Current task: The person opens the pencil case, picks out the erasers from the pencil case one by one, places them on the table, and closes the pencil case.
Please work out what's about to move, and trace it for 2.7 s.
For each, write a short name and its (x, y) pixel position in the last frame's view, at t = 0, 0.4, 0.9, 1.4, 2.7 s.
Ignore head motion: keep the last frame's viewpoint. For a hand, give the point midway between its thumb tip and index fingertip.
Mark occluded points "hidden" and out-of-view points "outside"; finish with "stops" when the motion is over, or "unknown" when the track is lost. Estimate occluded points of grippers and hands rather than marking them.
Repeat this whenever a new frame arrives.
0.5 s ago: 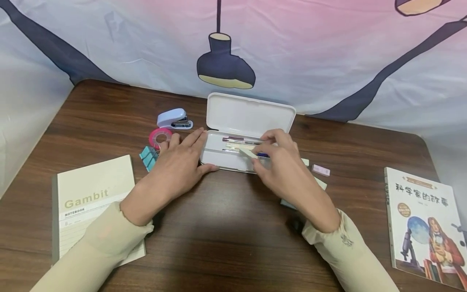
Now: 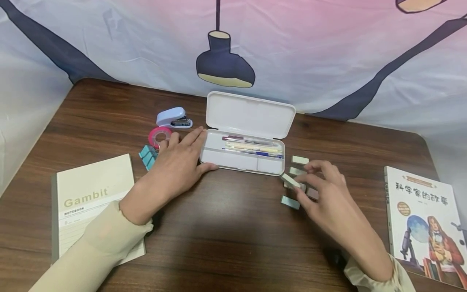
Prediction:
pale green rectangular eraser: (291, 182) (310, 196) (314, 206) (312, 208) (311, 210)
right hand: (290, 187) (309, 204) (313, 214) (314, 215) (312, 219)

